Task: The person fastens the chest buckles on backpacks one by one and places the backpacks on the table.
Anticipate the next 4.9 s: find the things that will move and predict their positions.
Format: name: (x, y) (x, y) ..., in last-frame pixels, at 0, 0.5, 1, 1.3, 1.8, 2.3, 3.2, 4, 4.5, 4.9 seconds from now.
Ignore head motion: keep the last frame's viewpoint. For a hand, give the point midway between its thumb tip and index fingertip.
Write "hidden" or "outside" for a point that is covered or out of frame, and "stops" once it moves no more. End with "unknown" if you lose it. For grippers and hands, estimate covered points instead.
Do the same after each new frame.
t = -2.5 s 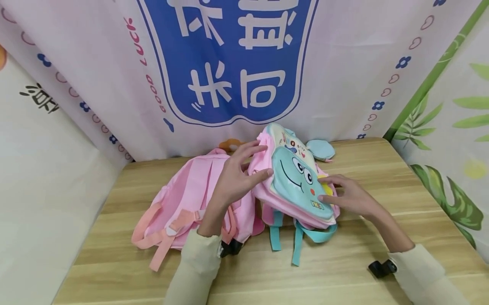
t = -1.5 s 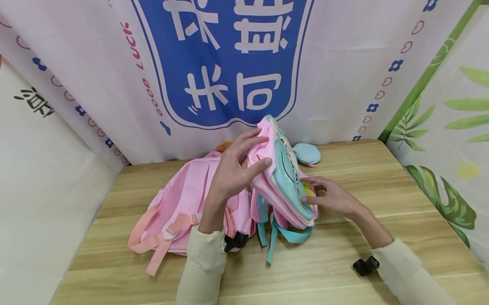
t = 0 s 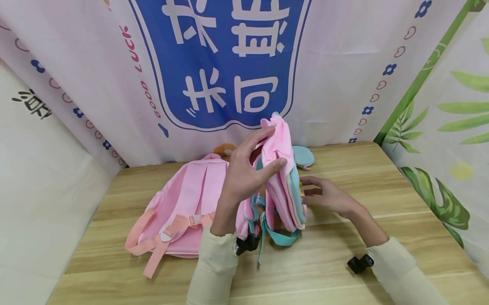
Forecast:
pink backpack with teal straps and cartoon front: (282, 178) (282, 178) (289, 177) (293, 176) (304, 174) (316, 173) (323, 174) (317, 177) (312, 182) (306, 188)
left hand: (273, 145) (278, 146) (293, 150) (304, 153) (317, 159) (327, 169) (292, 160) (266, 175) (262, 190) (263, 197)
right hand: (290, 188) (292, 187) (313, 164) (325, 157) (334, 148) (338, 149) (351, 149) (356, 159) (353, 169) (344, 178)

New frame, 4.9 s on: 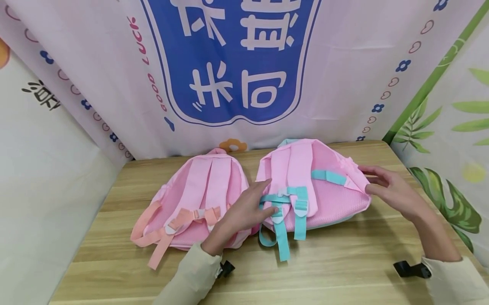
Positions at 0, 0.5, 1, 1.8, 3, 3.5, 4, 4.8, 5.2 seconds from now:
pink backpack with teal straps and cartoon front: (312, 186) (308, 189) (308, 190) (308, 194) stops
left hand: (268, 193) (271, 201) (273, 203) (273, 208) (281, 186) (282, 184) (291, 192) (298, 207) (296, 208)
right hand: (351, 177) (349, 188) (348, 193) (347, 198) (292, 200) (291, 206) (308, 204) (319, 204) (319, 206)

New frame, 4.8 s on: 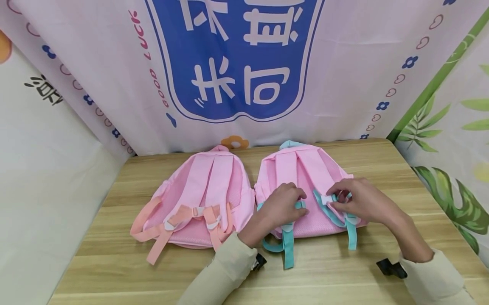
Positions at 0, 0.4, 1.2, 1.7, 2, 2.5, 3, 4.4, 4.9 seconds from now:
left hand: (299, 205) (298, 206) (288, 201) (283, 198) (287, 197) (290, 198) (293, 196) (299, 204) (299, 206)
right hand: (322, 203) (321, 204) (306, 202) (302, 199) (304, 199) (305, 199) (306, 197) (312, 204) (311, 207)

